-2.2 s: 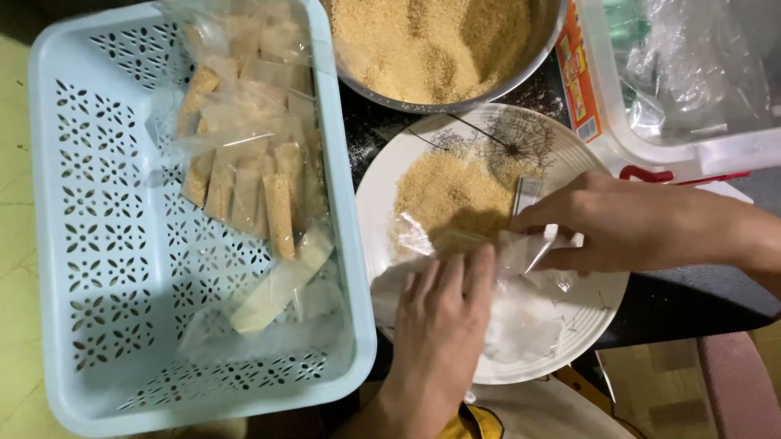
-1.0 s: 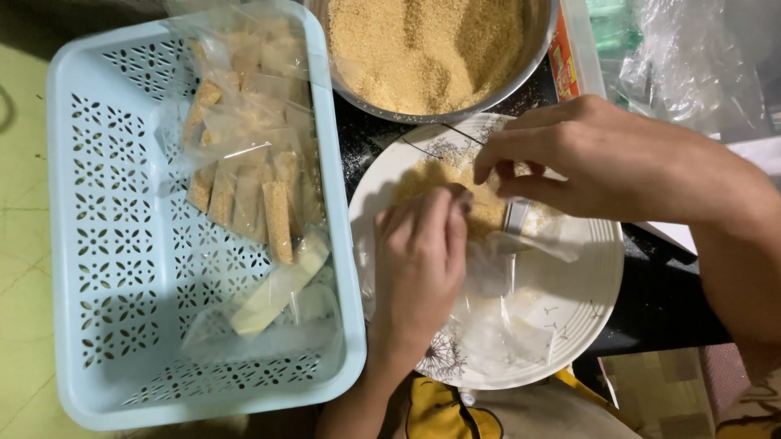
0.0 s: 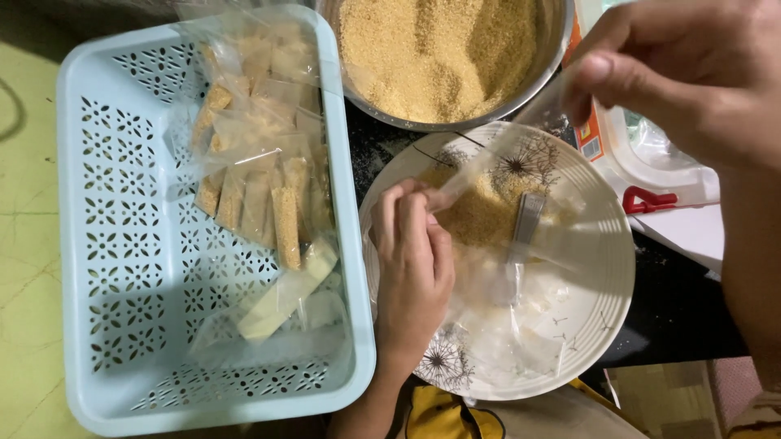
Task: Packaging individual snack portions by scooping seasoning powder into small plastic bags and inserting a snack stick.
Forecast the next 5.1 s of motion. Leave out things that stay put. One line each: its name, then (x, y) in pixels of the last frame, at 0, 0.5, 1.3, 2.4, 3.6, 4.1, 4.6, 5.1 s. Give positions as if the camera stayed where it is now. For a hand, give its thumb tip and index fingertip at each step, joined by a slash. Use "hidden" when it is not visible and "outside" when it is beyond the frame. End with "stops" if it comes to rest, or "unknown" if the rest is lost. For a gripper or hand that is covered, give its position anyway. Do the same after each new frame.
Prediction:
small grey measuring spoon: (524, 234) (524, 234) (524, 234) (524, 234) (548, 179) (487, 206) (478, 102) (442, 63)
small narrow clear plastic bag: (494, 149) (456, 244) (504, 114) (459, 206) (431, 210) (437, 216) (447, 203) (433, 207)
left hand: (428, 222)/(439, 218) (510, 254)/(507, 239) (425, 240)/(449, 206) (468, 223)/(458, 210) (417, 220)/(422, 187) (424, 221)/(431, 189) (439, 214)/(444, 200) (431, 205)/(432, 187)
right hand: (578, 69)/(571, 96) (474, 225)/(466, 249) (536, 81)/(553, 72) (476, 205)/(470, 203) (646, 141)/(587, 124) (577, 192)/(519, 169) (525, 87)/(518, 85) (456, 58)/(447, 73)

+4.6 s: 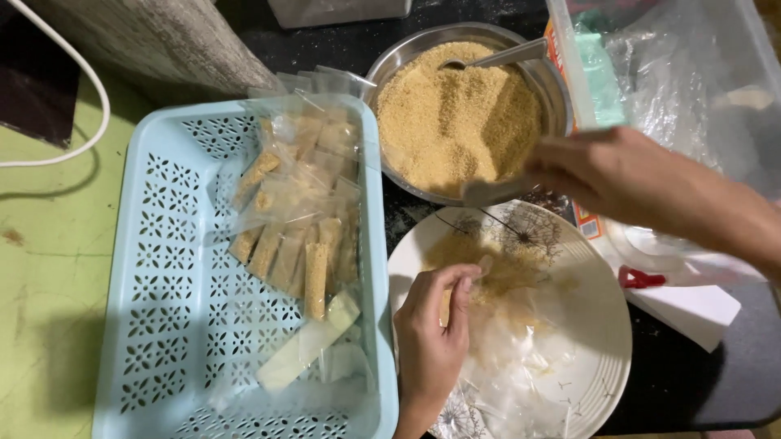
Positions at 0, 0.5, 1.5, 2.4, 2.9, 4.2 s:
small grey measuring spoon: (500, 190) (467, 152) (520, 243) (498, 167) (474, 156) (517, 246)
small narrow clear plastic bag: (473, 274) (462, 277) (467, 285) (466, 282) (462, 286) (468, 278)
left hand: (466, 284)/(471, 271) (460, 275)/(461, 260) (465, 283)/(452, 252) (469, 282)/(457, 253) (468, 277)/(461, 255) (470, 282)/(450, 250)
right hand: (539, 181)/(532, 177) (478, 147)/(469, 157) (549, 246)/(526, 224) (552, 156)/(512, 158) (488, 155)/(477, 156) (568, 246)/(536, 239)

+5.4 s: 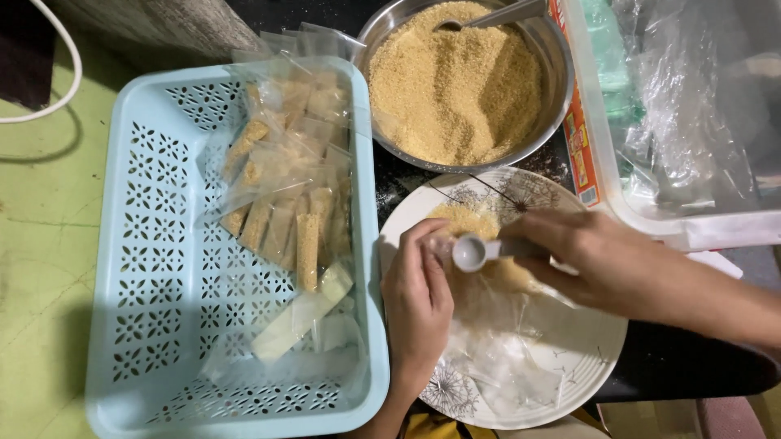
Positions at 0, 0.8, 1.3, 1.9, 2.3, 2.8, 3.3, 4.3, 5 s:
small grey measuring spoon: (498, 249) (518, 218) (494, 227) (513, 226) (525, 225) (544, 216) (540, 220) (529, 221) (522, 227)
small narrow clear plastic bag: (439, 249) (438, 245) (443, 240) (452, 241) (455, 245) (454, 246) (462, 245) stops
left hand: (431, 247)/(441, 225) (437, 258)/(443, 248) (434, 243)/(442, 245) (450, 243)/(452, 231) (450, 246)/(452, 236) (456, 243)/(456, 237) (473, 252)/(466, 226) (464, 257)/(460, 229) (470, 253)/(457, 223)
right hand: (513, 263)/(501, 249) (575, 252)/(528, 205) (547, 255)/(492, 210) (540, 244)/(515, 215) (561, 246)/(536, 208) (586, 223)/(549, 197) (583, 227)/(547, 198) (570, 230)/(538, 204) (564, 240)/(549, 223)

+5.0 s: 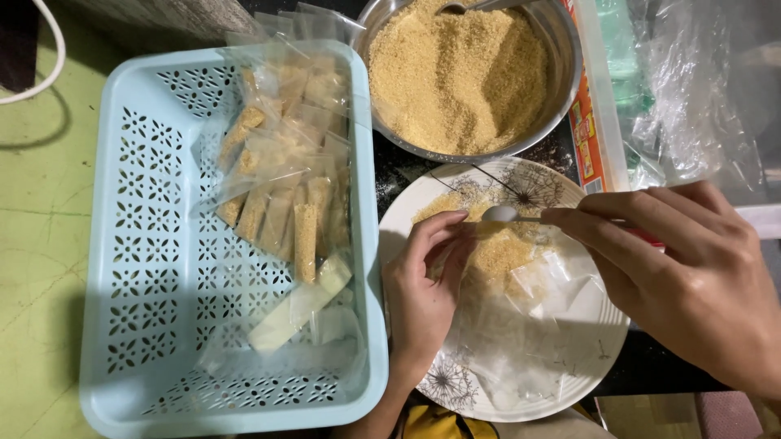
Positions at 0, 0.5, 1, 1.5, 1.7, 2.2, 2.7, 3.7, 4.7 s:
small grey measuring spoon: (527, 218) (511, 233) (488, 256) (521, 191) (523, 218) (485, 258) (479, 249) (528, 213) (509, 225)
small narrow clear plastic bag: (464, 238) (458, 244) (452, 250) (454, 239) (453, 236) (465, 245) (461, 241) stops
left hand: (473, 246)/(460, 214) (469, 248)/(455, 217) (484, 256)/(457, 216) (456, 244)/(455, 226) (447, 234)/(448, 238) (454, 250)/(458, 247) (453, 232)/(457, 235) (496, 261)/(457, 223) (481, 246)/(460, 220)
right hand: (570, 233)/(555, 215) (541, 243)/(527, 219) (516, 245)/(498, 234) (560, 213)/(545, 181) (601, 258)/(535, 212) (505, 279)/(480, 244) (494, 267)/(468, 241) (573, 228)/(530, 195) (585, 244)/(517, 220)

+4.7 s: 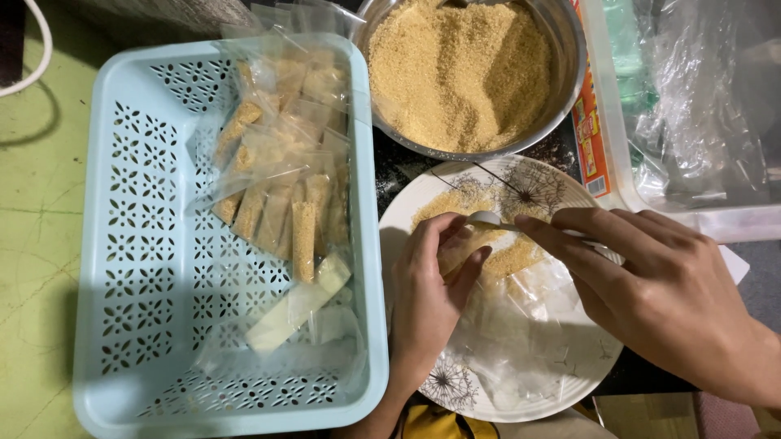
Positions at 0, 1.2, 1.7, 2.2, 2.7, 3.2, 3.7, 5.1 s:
small grey measuring spoon: (512, 227) (505, 142) (473, 108) (489, 112) (537, 187) (523, 199) (521, 203) (510, 144)
left hand: (484, 248)/(463, 221) (472, 252)/(465, 231) (475, 245)/(457, 225) (464, 238)/(456, 228) stops
right hand: (589, 247)/(521, 222) (539, 147)/(532, 152) (488, 101)/(477, 99) (522, 118)/(500, 104) (572, 194)/(545, 171) (559, 205)/(532, 186) (559, 210)/(547, 191) (539, 157)/(515, 130)

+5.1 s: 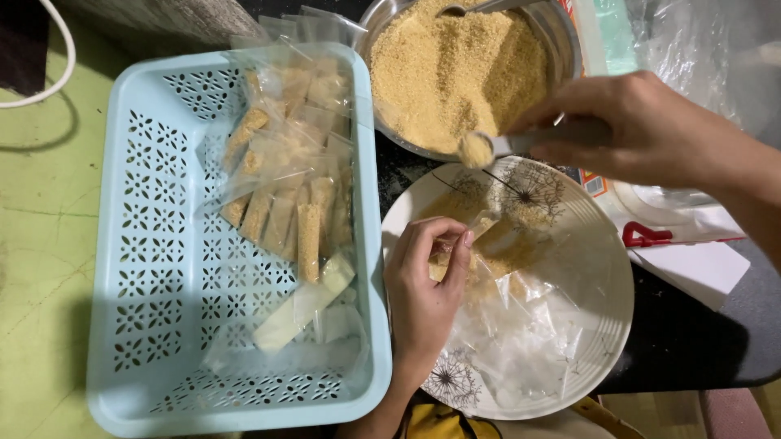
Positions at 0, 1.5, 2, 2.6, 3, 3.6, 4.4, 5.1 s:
small grey measuring spoon: (508, 145) (521, 203) (513, 164) (457, 125) (508, 140) (514, 201) (529, 263) (511, 254)
left hand: (466, 237)/(461, 232) (470, 237)/(461, 230) (464, 239)/(459, 231) (460, 239)/(458, 235) (461, 238)/(459, 234) (465, 234)/(460, 230) (464, 238)/(463, 237) (454, 236)/(440, 216)
right hand: (536, 157)/(513, 132) (568, 207)/(533, 192) (568, 169)/(550, 162) (475, 129)/(461, 120) (538, 149)/(515, 128) (560, 200)/(520, 191) (561, 257)/(539, 250) (497, 199)/(492, 190)

